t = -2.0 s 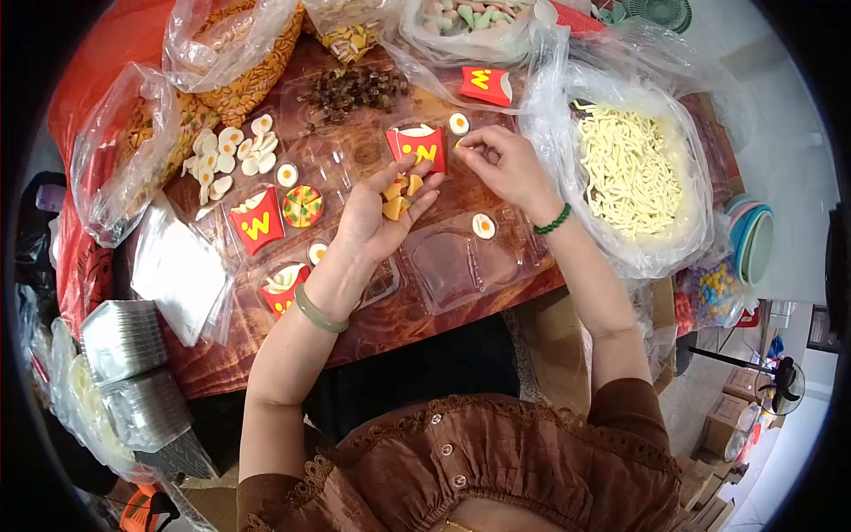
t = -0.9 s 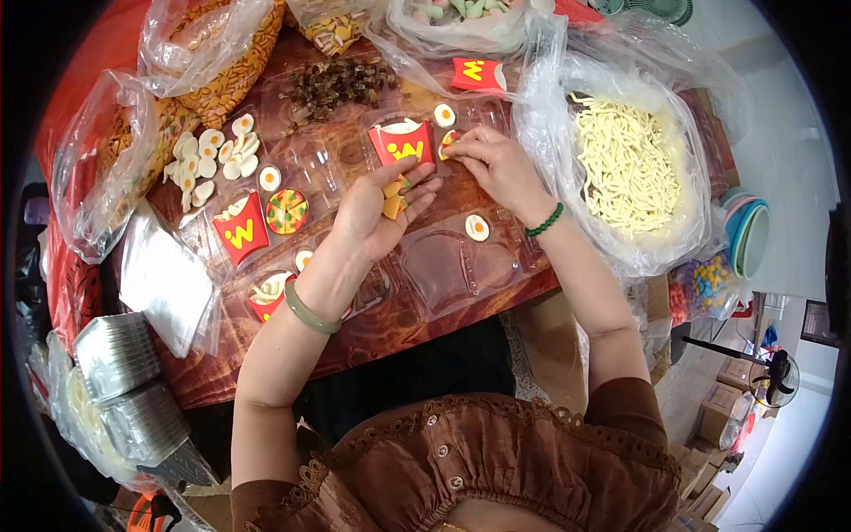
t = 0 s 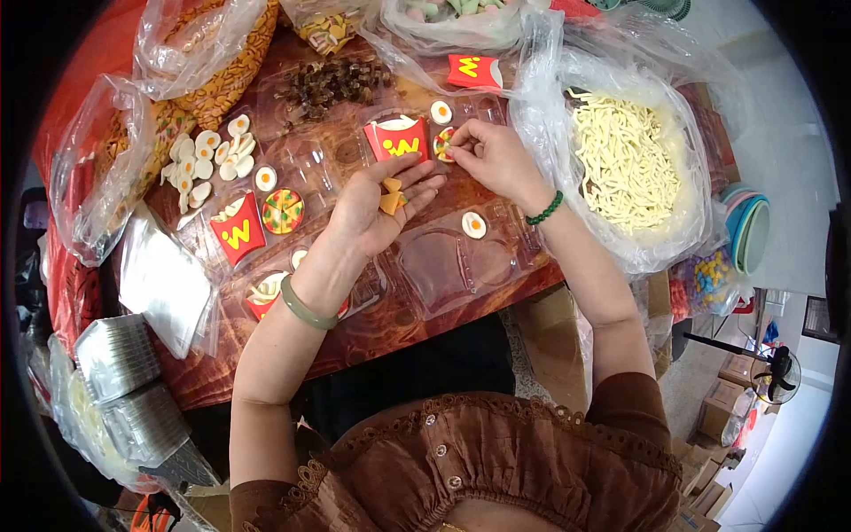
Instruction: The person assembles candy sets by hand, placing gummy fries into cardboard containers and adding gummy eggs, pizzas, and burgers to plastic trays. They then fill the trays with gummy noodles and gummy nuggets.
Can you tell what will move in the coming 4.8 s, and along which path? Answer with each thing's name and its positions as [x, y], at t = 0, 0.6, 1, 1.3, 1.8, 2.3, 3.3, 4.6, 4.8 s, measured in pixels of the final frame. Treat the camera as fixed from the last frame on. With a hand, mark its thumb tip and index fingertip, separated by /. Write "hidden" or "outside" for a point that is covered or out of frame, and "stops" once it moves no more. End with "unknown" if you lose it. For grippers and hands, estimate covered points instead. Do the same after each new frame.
handful of gummy pizza slices: [392, 197] [408, 198] [410, 197] [411, 197] [432, 182] [424, 167] [416, 173] hidden hidden
left hand: [398, 159]/[422, 158] [414, 155]/[442, 159] [413, 156]/[437, 159] [411, 154]/[437, 160] [428, 147]/[462, 152] [425, 143]/[451, 147] [416, 153]/[436, 152] [411, 148]/[425, 149] [412, 147]/[429, 149]
right hand: [453, 150]/[452, 143] [474, 155]/[481, 148] [467, 158]/[464, 144] [472, 157]/[469, 145] [450, 194]/[445, 180] [485, 134]/[473, 125] [481, 155]/[482, 149] [466, 141]/[470, 133] [463, 151]/[472, 139]

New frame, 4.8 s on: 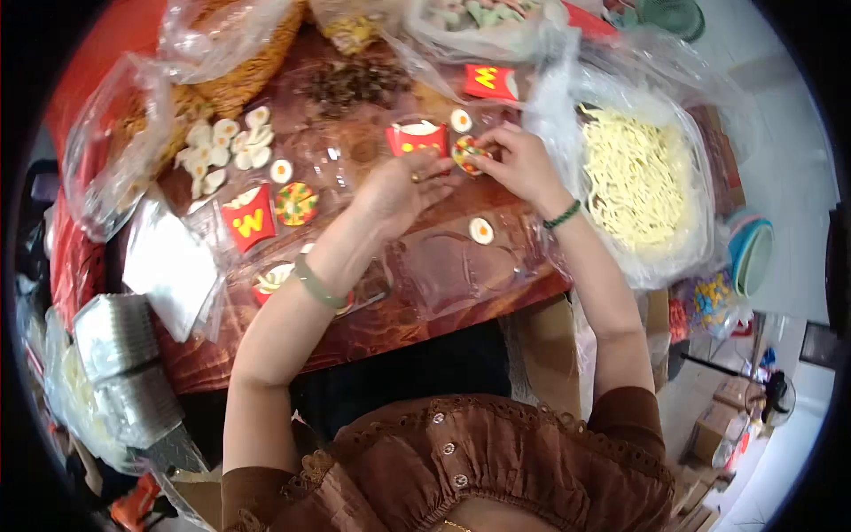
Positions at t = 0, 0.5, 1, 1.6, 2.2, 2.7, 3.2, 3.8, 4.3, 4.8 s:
handful of gummy pizza slices: hidden hidden hidden hidden [119, 130] [120, 121] [121, 124] [112, 136] [119, 117] [160, 199]
left hand: [427, 151]/[443, 155] [144, 116]/[148, 99] [160, 86]/[150, 79] [164, 96]/[164, 87] [98, 135]/[106, 119] [100, 127]/[105, 113] [103, 130]/[128, 99] [96, 148]/[96, 130] [102, 139]/[100, 128] [129, 177]/[137, 152]
right hand: [476, 159]/[485, 148] [495, 135]/[495, 131] [432, 155]/[433, 152] [469, 213]/[471, 208] [475, 261]/[479, 251] [454, 277]/[456, 267] [397, 276]/[397, 266] [286, 262]/[280, 254] [325, 236]/[324, 226] [205, 258]/[176, 219]

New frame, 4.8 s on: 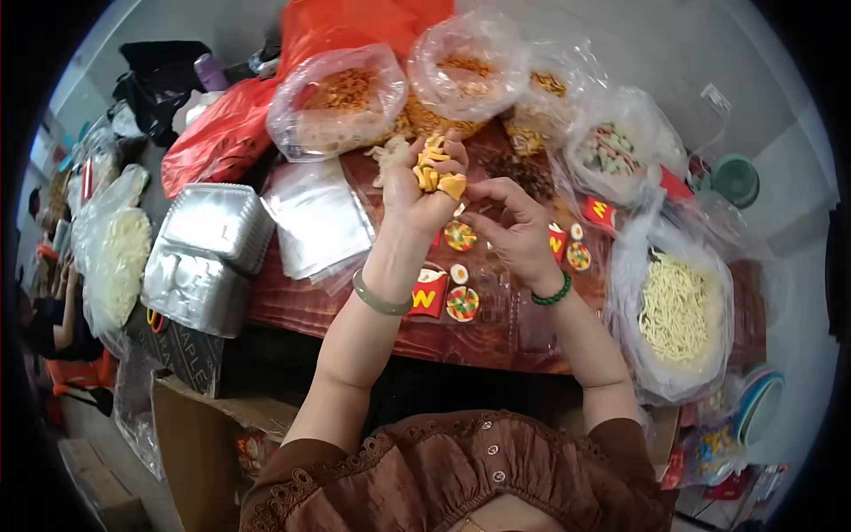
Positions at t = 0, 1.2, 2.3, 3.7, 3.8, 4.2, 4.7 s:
handful of gummy pizza slices: [436, 166] [531, 340] [536, 354] stops
left hand: [420, 136]/[444, 130] [534, 316]/[547, 320] [541, 334]/[554, 330] [545, 330]/[556, 341] [543, 328]/[554, 339] [547, 330]/[555, 337] [539, 329]/[552, 336]
right hand: [468, 216]/[470, 185] [585, 330]/[588, 323] [573, 338]/[575, 328] [575, 327]/[578, 321] [577, 330]/[579, 323] [573, 338]/[575, 332] [573, 340]/[572, 331]

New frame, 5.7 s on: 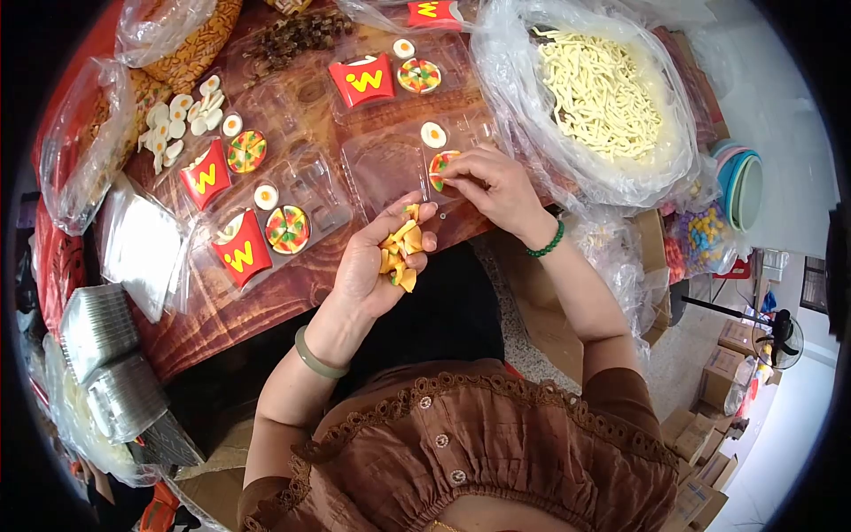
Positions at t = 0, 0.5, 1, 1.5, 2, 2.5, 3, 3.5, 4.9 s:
handful of gummy pizza slices: [402, 251] [427, 250] [410, 246] [413, 240] [416, 240] [419, 238] [431, 245] [423, 240] hidden
gummy pizza slice: hidden hidden hidden [439, 213] [464, 170] [455, 172] [456, 172] [458, 172] hidden
gummy pizza slice: hidden hidden hidden [420, 207] [427, 205] [429, 202] [446, 202] [470, 156] hidden
left hand: [400, 211]/[417, 194] [430, 201]/[443, 184] [400, 203]/[428, 197] [402, 203]/[429, 187] [412, 201]/[438, 187] [413, 200]/[439, 186] [425, 200]/[454, 194] [419, 196]/[445, 186] [70, 106]/[76, 104]
right hand: [453, 182]/[447, 177] [454, 200]/[449, 196] [463, 186]/[461, 179] [459, 189]/[457, 179] [474, 168]/[473, 164] [465, 168]/[478, 169] [453, 207]/[454, 198] [471, 146]/[475, 139] [476, 165]/[471, 149]

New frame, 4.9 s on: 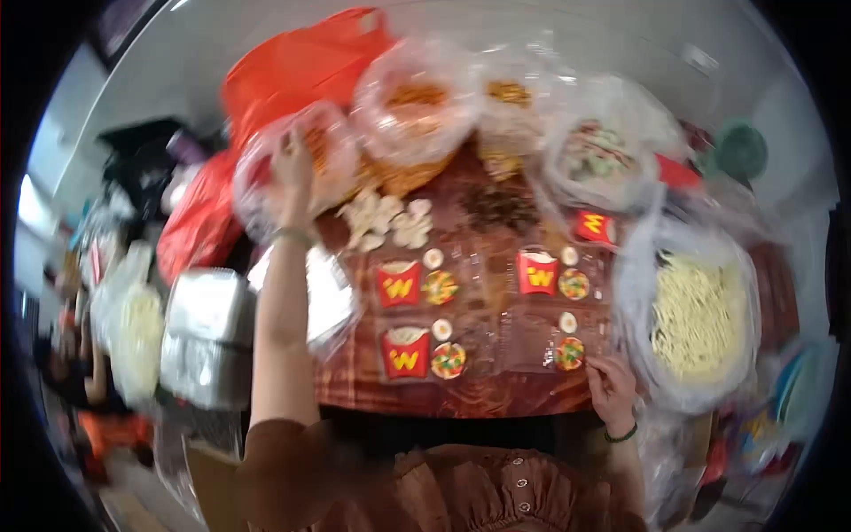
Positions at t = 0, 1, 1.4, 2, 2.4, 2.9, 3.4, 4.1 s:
red cardboard fry container: [594, 227] [599, 221] [632, 238] [644, 233] [674, 252] [649, 291] [643, 321] [644, 334]
left hand: [303, 134]/[304, 133] [606, 233]/[619, 189] [643, 261]/[653, 213] [635, 255]/[647, 207] [695, 265]/[687, 252] [673, 301]/[669, 293] [665, 328]/[661, 321] [662, 342]/[659, 336]
right hand: [590, 369]/[591, 359] [616, 242]/[618, 243] [651, 253]/[655, 257] [675, 259]/[673, 258] [710, 281]/[712, 271] [705, 313]/[712, 309] [681, 297]/[690, 293] [678, 316]/[687, 305]

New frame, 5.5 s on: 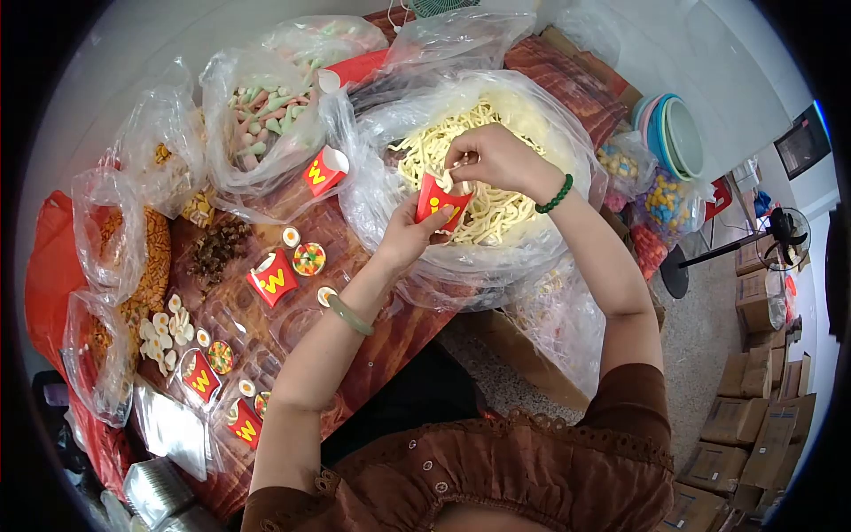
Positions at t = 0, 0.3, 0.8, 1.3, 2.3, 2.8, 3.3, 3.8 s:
red cardboard fry container: [441, 203] [437, 201] [440, 206] [437, 207] [445, 229] [438, 219] [427, 221] [387, 204]
bunch of gummy fries: [445, 180] [446, 179] [449, 191] [453, 197] [460, 211] [451, 207] [421, 197] [389, 187]
left hand: [450, 205]/[447, 194] [447, 205]/[443, 193] [448, 206]/[446, 194] [442, 209]/[442, 193] [448, 241]/[448, 214] [442, 231]/[441, 203] [438, 227]/[438, 205] [389, 213]/[391, 191]
right hand: [458, 171]/[450, 164] [455, 182]/[448, 173] [454, 182]/[447, 178] [441, 189]/[436, 194] [457, 180]/[458, 180] [471, 161]/[486, 169] [444, 205]/[437, 196] [467, 203]/[465, 194]

